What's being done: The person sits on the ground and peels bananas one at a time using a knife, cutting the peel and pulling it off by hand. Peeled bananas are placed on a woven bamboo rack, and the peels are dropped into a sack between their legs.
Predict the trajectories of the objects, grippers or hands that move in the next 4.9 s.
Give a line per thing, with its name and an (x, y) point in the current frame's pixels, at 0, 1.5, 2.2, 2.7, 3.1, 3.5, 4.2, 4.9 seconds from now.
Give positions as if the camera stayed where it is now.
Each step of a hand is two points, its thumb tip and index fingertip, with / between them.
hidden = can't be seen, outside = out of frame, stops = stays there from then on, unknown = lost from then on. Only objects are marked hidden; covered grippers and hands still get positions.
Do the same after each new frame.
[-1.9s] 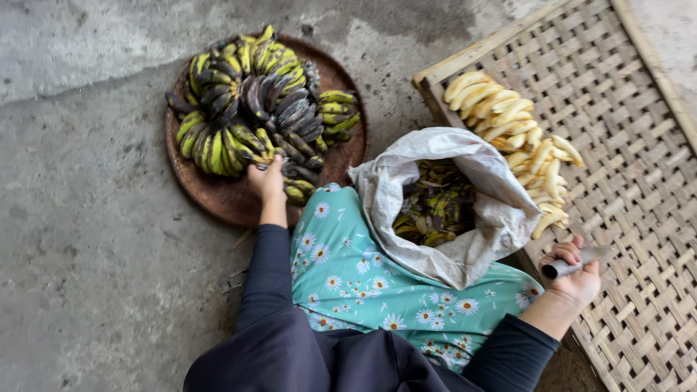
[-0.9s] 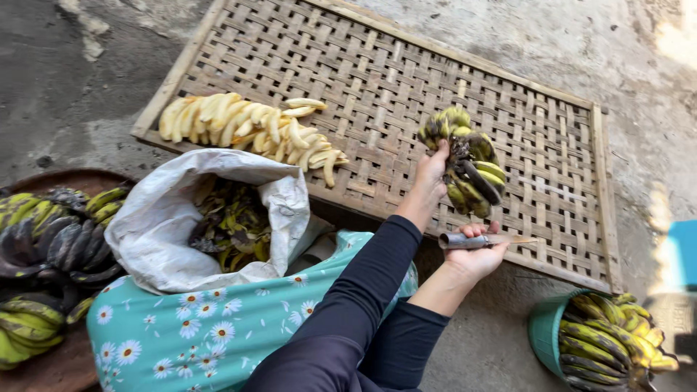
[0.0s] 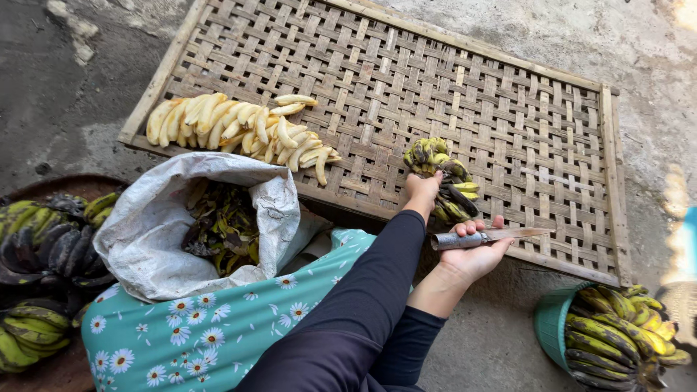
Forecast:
kitchen knife: (488, 236) (486, 228) (478, 221) (466, 201) (456, 186) (445, 168) (459, 185) (427, 179)
bunch of green-black bananas: (443, 177) (405, 145) (402, 117) (429, 145) (400, 115) (410, 144) (420, 165) (408, 171)
left hand: (443, 169)/(425, 173) (401, 132)/(392, 123) (403, 117)/(406, 107) (419, 124)/(439, 125) (410, 120)/(401, 107) (376, 151)/(398, 130) (413, 169)/(406, 164) (395, 165)/(411, 156)
right hand: (516, 240)/(499, 220) (511, 233)/(494, 212) (497, 216)/(485, 198) (414, 172)/(458, 156) (422, 171)/(449, 171) (434, 162)/(436, 144) (437, 166)/(455, 159) (436, 162)/(420, 153)

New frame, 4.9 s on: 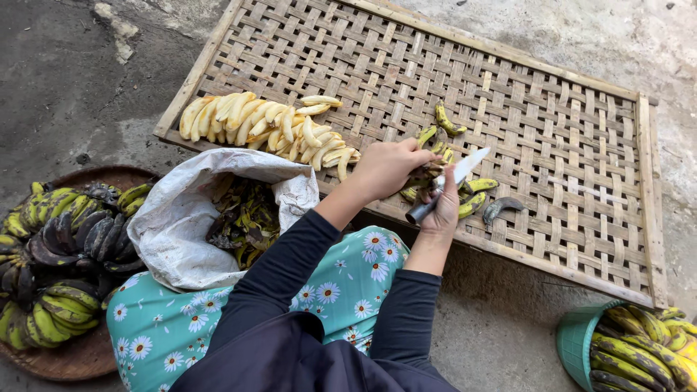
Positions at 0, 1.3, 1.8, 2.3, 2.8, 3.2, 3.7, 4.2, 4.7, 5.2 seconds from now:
kitchen knife: (449, 183) (217, 216) (251, 207) (259, 198) (214, 214) (246, 209) (246, 194) (255, 189) (266, 191) (228, 209)
small green banana: hidden (217, 215) (217, 211) (210, 196) (187, 209) (199, 234) (205, 210) (229, 219) (164, 217) (203, 209)
left hand: (417, 168)/(433, 159) (188, 210)/(210, 196) (188, 208)/(205, 199) (216, 207)/(201, 190) (210, 226)/(209, 209) (203, 242)/(201, 217) (207, 221)/(201, 201) (233, 221)/(227, 204) (163, 219)/(138, 210) (209, 208)/(202, 193)
right hand: (459, 167)/(442, 157) (230, 245)/(223, 219) (228, 247)/(234, 205) (253, 210)/(257, 174) (230, 228)/(223, 199) (251, 199)/(247, 219) (236, 202)/(245, 194) (241, 207)/(242, 205) (250, 202)/(248, 189) (235, 223)/(231, 219)

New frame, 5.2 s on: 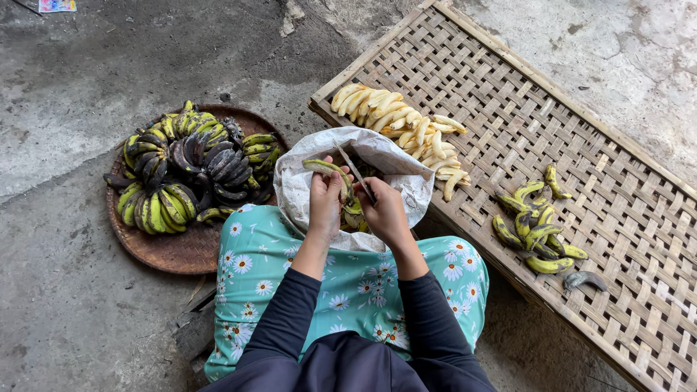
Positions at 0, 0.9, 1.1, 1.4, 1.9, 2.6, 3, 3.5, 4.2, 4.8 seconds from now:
kitchen knife: (359, 177) (395, 173) (425, 175) (403, 169) (372, 172) (381, 176) (368, 176) (350, 176) (320, 194) (325, 193)
small green banana: (328, 171) (344, 182) (326, 172) (324, 175) (334, 187) (342, 194) (347, 187) (344, 187) (309, 174) (318, 178)
left hand: (335, 172)/(331, 158) (337, 179)/(340, 174) (297, 174)/(305, 169) (293, 172)/(298, 157) (308, 172)/(313, 155) (317, 174)/(331, 160) (337, 176)/(331, 153) (313, 177)/(334, 170) (275, 155)/(292, 140) (286, 152)/(304, 149)
right hand: (360, 191)/(357, 187) (378, 174)/(376, 174) (413, 165)/(413, 167) (382, 174)/(384, 159) (357, 192)/(357, 190) (362, 194)/(361, 192) (362, 189)/(366, 166) (350, 196)/(352, 181) (339, 216)/(331, 183) (342, 210)/(334, 181)

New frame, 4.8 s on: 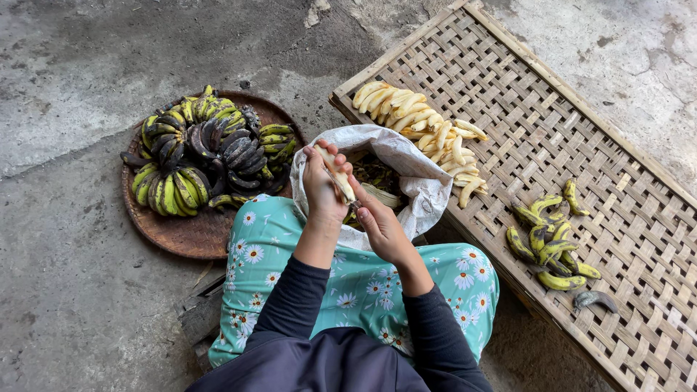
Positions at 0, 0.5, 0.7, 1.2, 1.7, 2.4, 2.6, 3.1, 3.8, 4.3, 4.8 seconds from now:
kitchen knife: (343, 191) (351, 191) (353, 192) (454, 166) (631, 303) (595, 254) (585, 250) (413, 184) (398, 186) (395, 181) (405, 177)
small green banana: (335, 174) (354, 190) (357, 190) (427, 149) hidden hidden hidden hidden hidden hidden hidden
small green banana: (518, 246) (518, 246) (518, 246) (518, 246) (518, 246) (528, 240) (530, 239) (380, 165) (360, 179) (302, 166) (372, 201)
left hand: (306, 146)/(324, 144) (337, 158)/(346, 158) (339, 155)/(353, 158) (439, 164)/(437, 153) (516, 194)/(523, 191) (510, 262)/(509, 255) (522, 230)/(521, 244) (389, 182)/(388, 161) (367, 196)/(371, 176) (300, 165)/(305, 146) (366, 195)/(375, 184)
right hand: (358, 209)/(352, 179) (364, 202)/(359, 170) (365, 199)/(361, 168) (450, 187)/(482, 158) (601, 271)/(634, 284) (587, 254)/(610, 255) (587, 252)/(605, 242) (417, 187)/(428, 155) (408, 179)/(388, 194) (394, 173)/(392, 163) (386, 190)/(385, 183)

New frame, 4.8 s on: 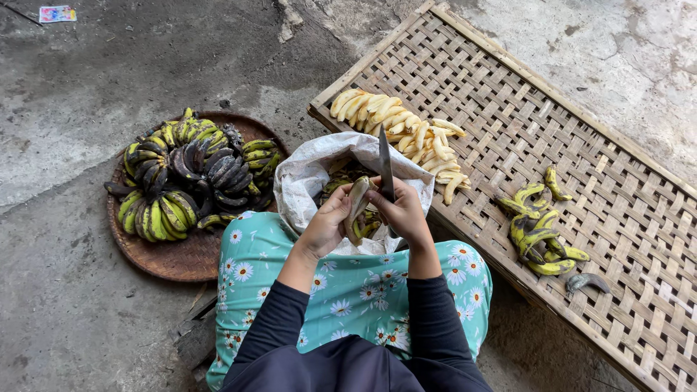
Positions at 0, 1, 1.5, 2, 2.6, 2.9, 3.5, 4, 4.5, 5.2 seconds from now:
kitchen knife: (387, 180) (402, 178) (364, 177) (355, 187) (342, 199) (321, 204) (325, 198) (327, 188) (336, 193) (470, 169)
small green banana: (356, 207) (300, 171) (331, 175) (346, 183) (314, 174) (309, 170) (314, 173) (333, 187) (342, 196) (422, 152)
left hand: (350, 202)/(358, 189) (306, 168)/(289, 169) (351, 180)/(323, 159) (344, 208)/(347, 184) (283, 155)/(294, 143) (276, 148)/(291, 138) (282, 146)/(298, 142) (316, 156)/(320, 155) (325, 162)/(335, 163) (439, 156)/(437, 148)
right hand: (369, 195)/(368, 188) (381, 181)/(385, 168) (364, 190)/(365, 185) (401, 171)/(404, 165) (344, 217)/(341, 183) (338, 222)/(330, 190) (339, 215)/(332, 184) (345, 206)/(339, 177) (350, 202)/(345, 170) (462, 197)/(493, 165)

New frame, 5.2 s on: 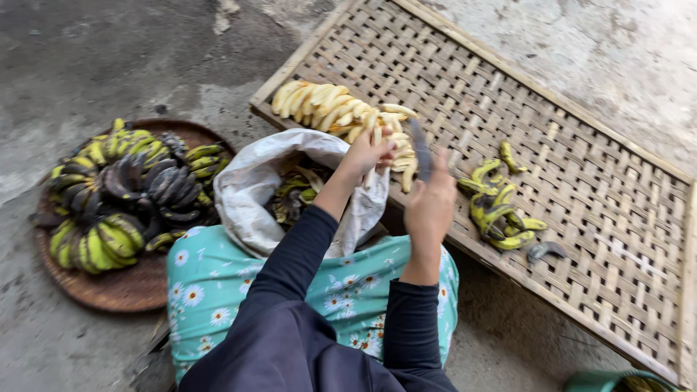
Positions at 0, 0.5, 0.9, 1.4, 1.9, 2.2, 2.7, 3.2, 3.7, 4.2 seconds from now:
kitchen knife: (421, 156) (576, 249) (550, 228) (412, 179) (313, 191) (343, 175) (329, 184) (343, 173) (319, 176) (365, 169)
small green banana: (476, 187) (446, 178) (423, 171) (393, 162) (345, 188) (312, 207) (288, 199) (299, 192) (301, 197) (241, 186)
left hand: (393, 143)/(391, 135) (483, 183)/(503, 170) (464, 201)/(469, 200) (381, 155)/(391, 152) (314, 177)/(322, 177) (317, 209)/(323, 199) (300, 203)/(299, 184) (301, 191)/(302, 181) (303, 190)/(304, 180) (237, 173)/(243, 168)
right hand: (418, 186)/(444, 150) (538, 235)/(584, 238) (539, 230)/(574, 230) (413, 193)/(432, 160) (325, 209)/(332, 175) (338, 180)/(342, 167) (321, 184)/(323, 180) (328, 183)/(327, 185) (309, 193)/(309, 180) (343, 173)/(341, 170)

